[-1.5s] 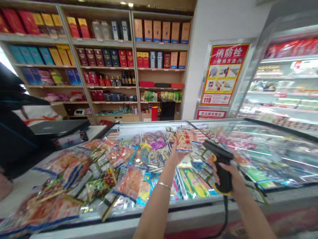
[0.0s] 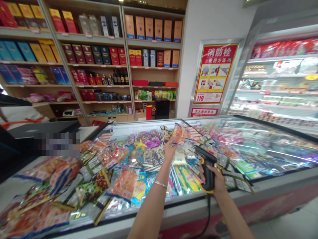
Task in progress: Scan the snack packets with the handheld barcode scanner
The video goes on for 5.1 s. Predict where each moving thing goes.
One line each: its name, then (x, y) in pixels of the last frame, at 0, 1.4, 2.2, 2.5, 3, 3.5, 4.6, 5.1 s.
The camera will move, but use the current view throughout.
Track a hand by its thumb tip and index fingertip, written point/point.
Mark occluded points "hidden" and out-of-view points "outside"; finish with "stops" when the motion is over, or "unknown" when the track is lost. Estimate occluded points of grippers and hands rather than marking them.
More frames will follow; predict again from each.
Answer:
black and yellow barcode scanner: (208, 167) (213, 164) (172, 158) (130, 167) (122, 175) (123, 176) (230, 181) (226, 173)
orange snack packet with blue edges: (179, 134) (180, 137) (123, 142) (88, 155) (91, 156) stops
left hand: (176, 146)/(177, 137) (177, 145)/(177, 140) (110, 165)/(110, 153) (86, 186)/(76, 171) (92, 192)/(74, 177) (90, 194)/(72, 179) (200, 164)/(195, 149) (215, 170)/(214, 157)
right hand: (207, 166)/(203, 167) (214, 165)/(209, 165) (173, 161)/(169, 157) (131, 168)/(128, 172) (123, 174)/(119, 184) (123, 176)/(121, 182) (231, 182)/(226, 177) (226, 174)/(224, 174)

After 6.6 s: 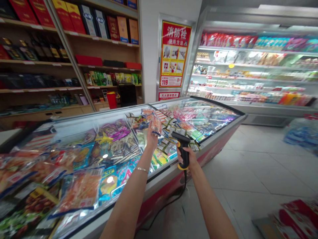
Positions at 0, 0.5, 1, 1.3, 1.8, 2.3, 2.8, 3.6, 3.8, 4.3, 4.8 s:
black and yellow barcode scanner: (183, 148) (182, 148) (183, 148) (179, 151) (113, 164) (100, 176) (116, 168) (181, 143) (179, 142) (174, 148) (174, 150)
orange snack packet with red label: (156, 125) (154, 123) (147, 123) (141, 123) (32, 182) (55, 189) (52, 188) (53, 191) stops
green and gold snack packet: hidden hidden hidden hidden hidden hidden hidden (164, 141) (166, 143) (149, 133) (149, 133)
right hand: (184, 148)/(179, 146) (183, 148)/(179, 147) (183, 147)/(178, 146) (178, 150)/(173, 147) (114, 164)/(108, 163) (99, 176)/(98, 183) (117, 167)/(113, 166) (181, 143)/(179, 141) (180, 143)/(177, 141) (174, 147)/(171, 146) (173, 148)/(170, 148)

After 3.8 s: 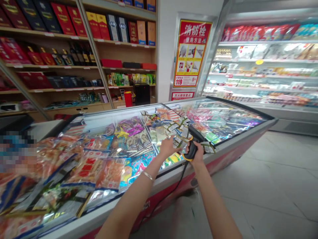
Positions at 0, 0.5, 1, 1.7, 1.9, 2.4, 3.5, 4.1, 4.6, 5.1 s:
black and yellow barcode scanner: (193, 142) (188, 147) (187, 149) (186, 146) (172, 149) (124, 157) (165, 142) (184, 137) stops
green and gold snack packet: (179, 142) (163, 131) (163, 130) (157, 128) (139, 136) (95, 165) (105, 165) stops
green and gold snack packet: hidden hidden hidden hidden hidden hidden hidden hidden (169, 125) (160, 121)
left hand: (182, 149)/(175, 136) (166, 135)/(162, 123) (166, 135)/(162, 122) (162, 133)/(153, 121) (143, 139)/(137, 128) (105, 166)/(104, 159) (139, 140)/(141, 136) (168, 128)/(163, 122) (172, 130)/(166, 124) (163, 127)/(161, 125)
right hand: (194, 142)/(191, 140) (188, 146)/(184, 145) (187, 147)/(183, 147) (185, 146)/(182, 146) (171, 147)/(167, 146) (123, 154)/(123, 160) (167, 143)/(162, 140) (184, 135)/(183, 136) (185, 135)/(182, 136) (182, 137)/(179, 140)

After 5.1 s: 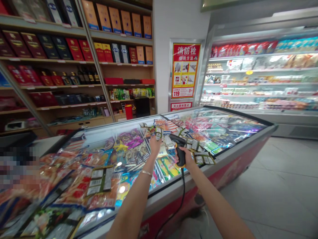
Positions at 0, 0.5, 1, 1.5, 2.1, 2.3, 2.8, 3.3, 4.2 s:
black and yellow barcode scanner: (180, 149) (179, 150) (180, 150) (179, 150) (145, 148) (122, 149) (113, 153) (117, 148) hidden
green and gold snack packet: (158, 133) (160, 133) (160, 133) (160, 133) (107, 136) (78, 144) (88, 151) (70, 156) (96, 152)
left hand: (161, 139)/(159, 137) (162, 138)/(159, 133) (161, 138)/(159, 132) (162, 137)/(158, 131) (107, 146)/(91, 135) (77, 150)/(58, 140) (78, 157)/(79, 154) (76, 156)/(76, 153) (156, 129)/(153, 124)
right hand: (179, 148)/(177, 151) (180, 149)/(176, 150) (179, 149)/(176, 151) (179, 148)/(176, 152) (146, 147)/(142, 147) (123, 148)/(120, 151) (113, 151)/(112, 157) (119, 148)/(117, 151) unknown

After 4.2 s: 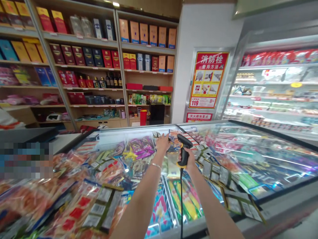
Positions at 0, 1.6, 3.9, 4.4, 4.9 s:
black and yellow barcode scanner: hidden (175, 154) (191, 143) (191, 145) (186, 147)
green and gold snack packet: (160, 135) (152, 135) (68, 173) stops
orange snack packet with blue edges: hidden hidden (178, 141) (171, 142) (164, 135)
left hand: (171, 143)/(168, 135) (143, 131)/(153, 127) (167, 135)/(167, 135) (178, 146)/(174, 147) (168, 141)/(167, 139)

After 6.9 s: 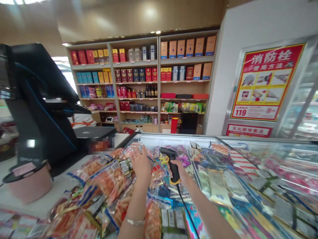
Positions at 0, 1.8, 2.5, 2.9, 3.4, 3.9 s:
black and yellow barcode scanner: (171, 164) (229, 166) (230, 166) stops
orange snack packet with blue edges: (136, 152) (152, 151) stops
green and gold snack packet: (196, 148) (196, 145) (201, 152) (209, 155) (210, 156) (211, 148)
left hand: (144, 156)/(143, 146) (197, 150)/(199, 147) (199, 148)/(204, 151) (205, 151)/(202, 146) (210, 154)/(208, 155) (211, 151)/(210, 152)
right hand: (172, 160)/(171, 164) (226, 161)/(226, 163) (229, 162)/(228, 163) stops

